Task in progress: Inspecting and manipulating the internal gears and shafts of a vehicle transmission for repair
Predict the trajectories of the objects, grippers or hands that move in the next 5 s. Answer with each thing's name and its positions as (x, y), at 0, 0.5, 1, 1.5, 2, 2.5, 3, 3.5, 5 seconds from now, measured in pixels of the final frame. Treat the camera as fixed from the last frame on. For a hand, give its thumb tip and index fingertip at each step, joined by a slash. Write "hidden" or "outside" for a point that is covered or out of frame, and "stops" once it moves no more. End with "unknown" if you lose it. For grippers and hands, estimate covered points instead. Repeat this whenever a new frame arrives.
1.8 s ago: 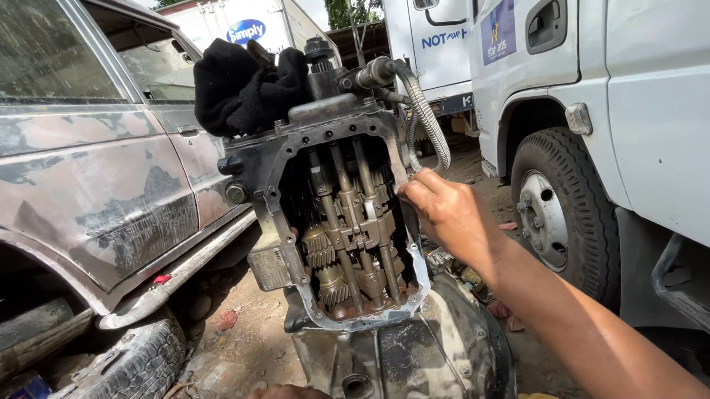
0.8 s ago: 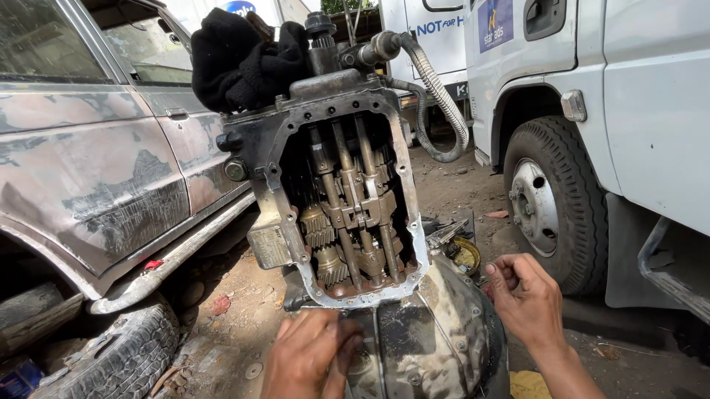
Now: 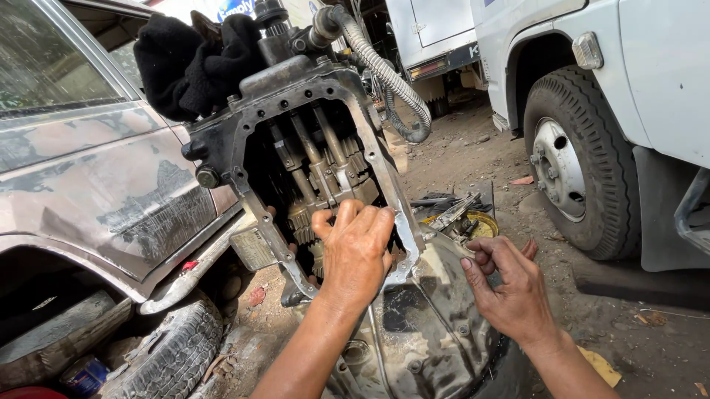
small metal scraper blade: (396, 213) (389, 202) (404, 220) (396, 199) (389, 210) (382, 221) hidden hidden (390, 220)
left hand: (387, 240)/(391, 217) (379, 219)/(387, 200) (389, 240)/(405, 216) (386, 214)/(393, 200) (385, 216)/(395, 204) (376, 224)/(379, 219) (381, 224)/(391, 215) (390, 253)/(401, 234) (382, 235)/(384, 216)
right hand: (467, 266)/(469, 248) (468, 268)/(472, 250) (472, 269)/(474, 249) (468, 274)/(469, 253) (432, 259)/(431, 234) (404, 207)/(402, 217) (463, 265)/(462, 282) (455, 219)/(446, 229) (402, 257)/(403, 227)

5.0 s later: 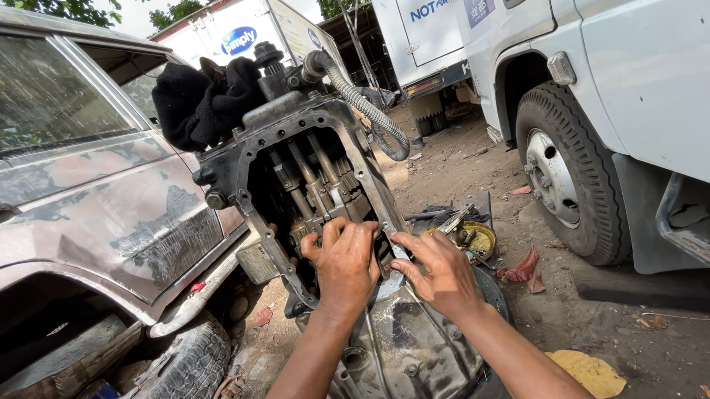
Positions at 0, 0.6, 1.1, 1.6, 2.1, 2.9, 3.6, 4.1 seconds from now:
small metal scraper blade: (380, 227) (362, 264) (371, 288) (368, 288) (386, 281) (380, 267) hidden hidden
strip of gray gasket sealant: (399, 255) (397, 274) (389, 280) (396, 282) (413, 257) (421, 225) hidden hidden
left hand: (374, 242)/(375, 224) (358, 261)/(361, 255) (365, 291)/(366, 287) (364, 294)/(366, 290) (381, 287)/(381, 283) (377, 273)/(377, 265) (361, 261)/(359, 247) (362, 237)/(357, 241)
right hand: (396, 261)/(395, 234) (438, 277)/(444, 285) (386, 260)/(403, 224) (430, 248)/(438, 260) (408, 262)/(421, 232) (410, 229)/(407, 225) (538, 242)/(540, 260) (507, 245)/(511, 242)

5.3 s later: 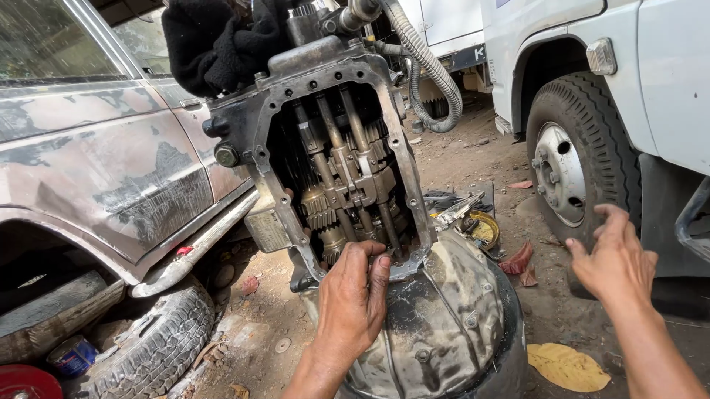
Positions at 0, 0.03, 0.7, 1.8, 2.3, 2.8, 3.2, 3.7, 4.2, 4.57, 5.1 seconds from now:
small metal scraper blade: (387, 254) (391, 251) (402, 237) hidden hidden hidden hidden hidden hidden hidden hidden
left hand: (384, 259)/(380, 252) (386, 258)/(382, 249) (400, 234)/(396, 236) (398, 232)/(390, 238) (402, 253)/(391, 252) (399, 255)/(388, 255) (394, 260)/(384, 257) (399, 250)/(389, 252) (384, 260)/(372, 257) (383, 258)/(374, 254) (381, 269)/(371, 266)
right hand: (575, 243)/(607, 206) (572, 243)/(597, 222) (404, 248)/(413, 250) (424, 254)/(423, 264) (418, 261)/(418, 258) (412, 282)/(417, 284) (433, 265)/(439, 272) (415, 270)/(421, 271) (409, 269)/(407, 262) (402, 270)/(401, 259) (389, 269)/(388, 257)

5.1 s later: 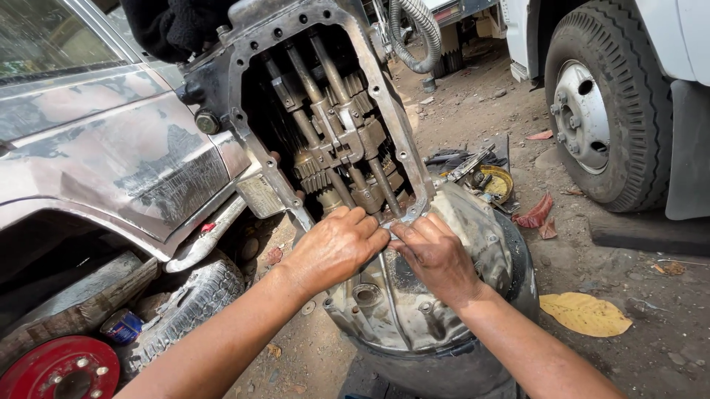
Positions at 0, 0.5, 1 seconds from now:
small metal scraper blade: hidden (336, 262) (278, 309)
left hand: (382, 240)/(373, 238) (329, 261)/(326, 268) (271, 315)/(267, 314)
right hand: (390, 240)/(390, 228) (381, 246)/(381, 250) (435, 271)/(443, 286)

